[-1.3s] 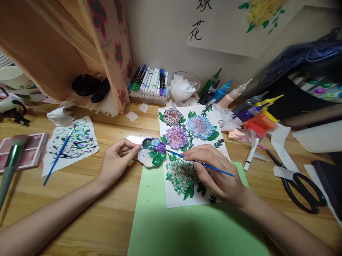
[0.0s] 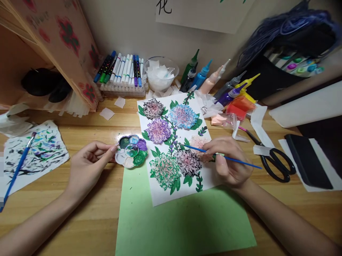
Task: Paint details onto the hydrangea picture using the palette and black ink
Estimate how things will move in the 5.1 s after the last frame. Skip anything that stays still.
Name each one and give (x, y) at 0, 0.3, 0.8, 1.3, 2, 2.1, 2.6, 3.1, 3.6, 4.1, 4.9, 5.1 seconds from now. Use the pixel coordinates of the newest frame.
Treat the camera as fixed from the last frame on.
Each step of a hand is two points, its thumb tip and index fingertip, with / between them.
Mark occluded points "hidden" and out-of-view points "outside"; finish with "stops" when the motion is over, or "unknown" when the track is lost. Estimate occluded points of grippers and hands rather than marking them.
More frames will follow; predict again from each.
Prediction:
thin blue paintbrush: (221, 156) (223, 156) (227, 153) (161, 166) (163, 159) (171, 159) (233, 147) (219, 148) (221, 146) (217, 148) (223, 149) (223, 157)
left hand: (119, 148)/(114, 150) (119, 148)/(114, 150) (117, 148)/(113, 151) (111, 151)/(110, 154) (111, 150)/(111, 153) (112, 150)/(111, 153) (114, 149)/(113, 150) (117, 148)/(114, 149) stops
right hand: (215, 153)/(205, 155) (217, 152)/(206, 155) (225, 152)/(212, 152) (162, 168)/(147, 171) (164, 161)/(150, 164) (174, 158)/(159, 161) (231, 145)/(218, 148) (213, 147)/(205, 153) (216, 143)/(207, 150) (213, 146)/(205, 153) (220, 146)/(208, 151) (217, 157)/(203, 157)

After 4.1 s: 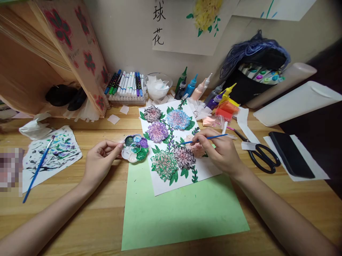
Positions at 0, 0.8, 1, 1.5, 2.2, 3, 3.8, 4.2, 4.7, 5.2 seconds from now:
thin blue paintbrush: (204, 139) (207, 139) (205, 143) (173, 159) (201, 142) (202, 137) (199, 140) (203, 137) (180, 164) (171, 160)
right hand: (200, 138)/(195, 144) (204, 137)/(197, 142) (201, 144)/(191, 144) (173, 163)/(162, 159) (200, 142)/(189, 142) (200, 136)/(193, 141) (198, 138)/(192, 143) (204, 136)/(195, 140) (181, 167)/(168, 167) (176, 166)/(164, 164)

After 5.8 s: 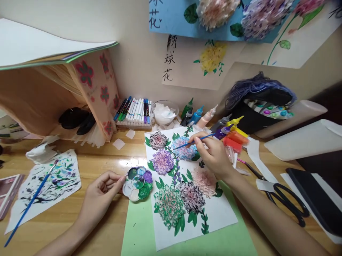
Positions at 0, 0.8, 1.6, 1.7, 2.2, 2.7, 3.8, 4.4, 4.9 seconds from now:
thin blue paintbrush: (193, 142) (189, 139) (189, 139) (188, 140) (189, 141) (204, 137) (201, 153) (213, 170) (185, 193)
right hand: (195, 139)/(189, 145) (191, 138)/(185, 141) (191, 138)/(185, 141) (190, 139)/(184, 142) (191, 140)/(185, 142) (204, 135)/(195, 139) (200, 153)/(193, 156) (204, 169)/(193, 168) (182, 189)/(169, 190)

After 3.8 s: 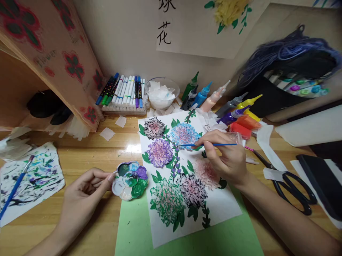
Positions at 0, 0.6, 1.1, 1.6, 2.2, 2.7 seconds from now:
thin blue paintbrush: (207, 145) (229, 175) (186, 201) (231, 171) (201, 157) (204, 157)
right hand: (205, 144)/(196, 149) (213, 170)/(199, 171) (182, 192)/(164, 198) (216, 166)/(201, 165) (197, 155)/(189, 156) (198, 155)/(190, 157)

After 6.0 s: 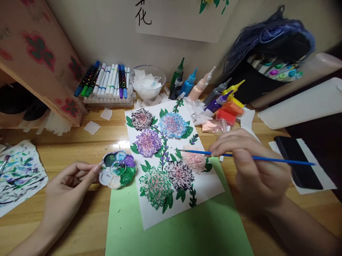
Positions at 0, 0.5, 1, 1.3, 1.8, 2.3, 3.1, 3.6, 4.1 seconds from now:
thin blue paintbrush: hidden (204, 156) (200, 155) (201, 154) (204, 153) (212, 154) (233, 160) (242, 149) (245, 159)
flower-shaped paint palette: (118, 169) (118, 170) (118, 171) (118, 171) (118, 171) (119, 170) (90, 157) (85, 159) (92, 159)
left hand: (104, 169)/(98, 170) (103, 170)/(98, 171) (102, 170)/(98, 172) (103, 169)/(98, 171) (103, 169)/(98, 170) (101, 169)/(98, 171) (69, 165)/(67, 163) (62, 173)/(62, 166) (63, 174)/(69, 158)

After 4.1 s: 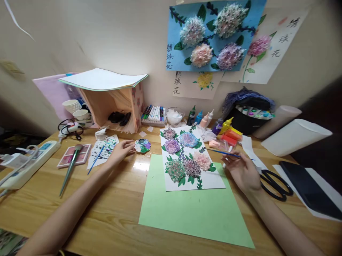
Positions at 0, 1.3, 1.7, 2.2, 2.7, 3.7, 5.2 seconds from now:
thin blue paintbrush: (230, 154) (117, 147) (116, 146) (121, 137) (148, 138) (151, 137) (168, 129)
left hand: (137, 144)/(136, 142) (101, 160)/(104, 161) (101, 159)/(104, 160) (101, 157)/(103, 160) (129, 160)/(134, 152) (133, 162)/(137, 152) (131, 162)/(137, 153)
right hand: (238, 153)/(231, 153) (118, 148)/(118, 155) (115, 145)/(117, 154) (119, 133)/(123, 142) (145, 135)/(147, 144) (149, 131)/(149, 141) (171, 122)/(167, 130)

